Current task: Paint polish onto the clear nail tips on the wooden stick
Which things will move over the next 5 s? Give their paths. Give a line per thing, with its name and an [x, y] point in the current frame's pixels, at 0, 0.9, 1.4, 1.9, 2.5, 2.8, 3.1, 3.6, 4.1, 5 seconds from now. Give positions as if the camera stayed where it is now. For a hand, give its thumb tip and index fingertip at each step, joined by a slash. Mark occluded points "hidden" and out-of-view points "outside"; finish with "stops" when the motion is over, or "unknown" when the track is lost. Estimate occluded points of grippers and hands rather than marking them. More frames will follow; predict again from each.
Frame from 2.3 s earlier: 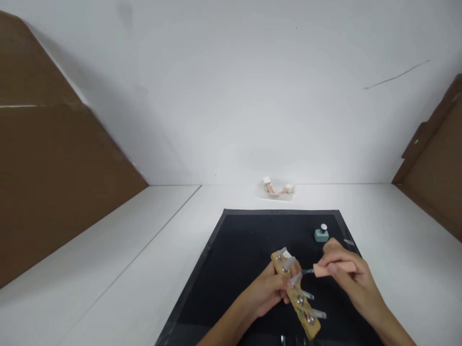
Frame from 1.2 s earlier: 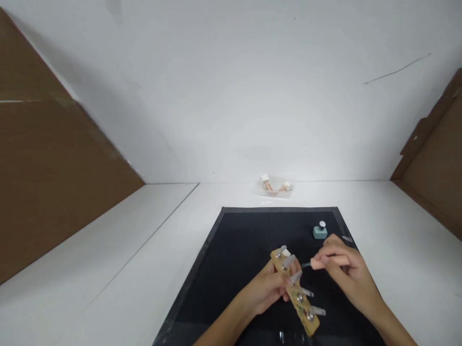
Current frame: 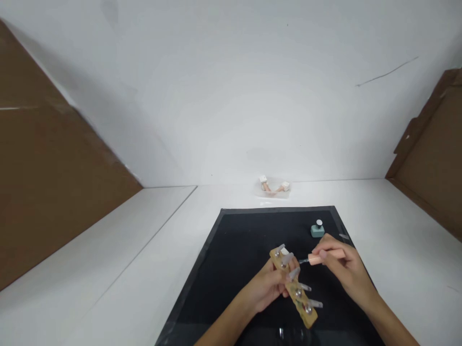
wooden stick with clear nail tips: [293, 286] [295, 291] [297, 294] stops
pink-handled nail polish brush: [323, 257] [330, 257] [327, 270] [329, 263] [330, 263] [328, 262] [327, 263] [323, 273] [330, 265] [326, 261]
left hand: [297, 277]/[293, 272] [300, 287]/[294, 278] [302, 289]/[295, 280] [301, 289]/[294, 282] [300, 289]/[294, 282] stops
right hand: [317, 247]/[314, 259] [326, 251]/[319, 264] [325, 263]/[316, 272] [324, 257]/[318, 270] [323, 256]/[318, 270] [321, 258]/[316, 271] [320, 256]/[316, 270] [317, 262]/[311, 273] [322, 258]/[317, 269] [318, 255]/[316, 268]

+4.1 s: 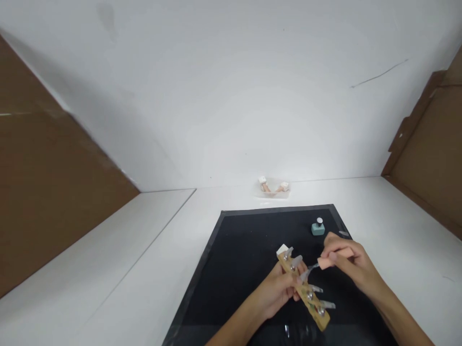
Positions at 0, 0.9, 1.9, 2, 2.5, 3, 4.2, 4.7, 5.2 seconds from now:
pink-handled nail polish brush: [333, 259] [329, 255] [328, 258] [330, 259] [325, 265] [330, 256] [327, 261] [330, 267] [325, 266]
left hand: [307, 282]/[303, 276] [308, 281]/[302, 276] [307, 281]/[300, 274] [307, 280]/[299, 275] [306, 277]/[298, 273] [307, 281]/[301, 278] [310, 291]/[304, 285] [308, 284]/[301, 284] [307, 282]/[300, 280]

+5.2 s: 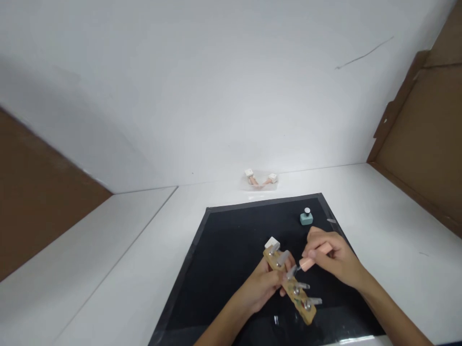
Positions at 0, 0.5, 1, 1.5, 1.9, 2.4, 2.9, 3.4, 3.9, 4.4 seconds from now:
wooden stick with clear nail tips: [289, 284] [289, 282] [291, 287] [286, 285] [270, 260] [251, 252] [245, 249] stops
pink-handled nail polish brush: [313, 259] [320, 260] [320, 262] [324, 239] [323, 235] [323, 235] [298, 254] [296, 257] [295, 261] [299, 257]
left hand: [295, 277]/[288, 274] [295, 275]/[288, 273] [296, 280]/[290, 276] [285, 276]/[286, 272] [264, 261]/[269, 246] [251, 253]/[252, 238] [249, 249]/[247, 240] [253, 237]/[249, 239] [251, 236]/[248, 241] [256, 243]/[252, 243]
right hand: [307, 250]/[306, 262] [312, 253]/[306, 266] [315, 253]/[310, 265] [321, 227]/[317, 241] [322, 224]/[325, 246] [320, 224]/[320, 243] [293, 254]/[288, 258] [290, 258]/[282, 256] [293, 263]/[282, 261] [299, 259]/[289, 263]

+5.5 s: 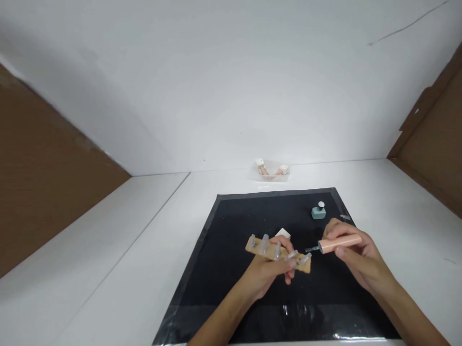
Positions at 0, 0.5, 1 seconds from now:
pink-handled nail polish brush: [335, 243] [326, 256] [324, 257]
left hand: [299, 261]/[290, 256] [304, 266]/[298, 263] [306, 266]/[297, 264]
right hand: [334, 247]/[328, 242] [321, 261]/[319, 262] [318, 260]/[318, 263]

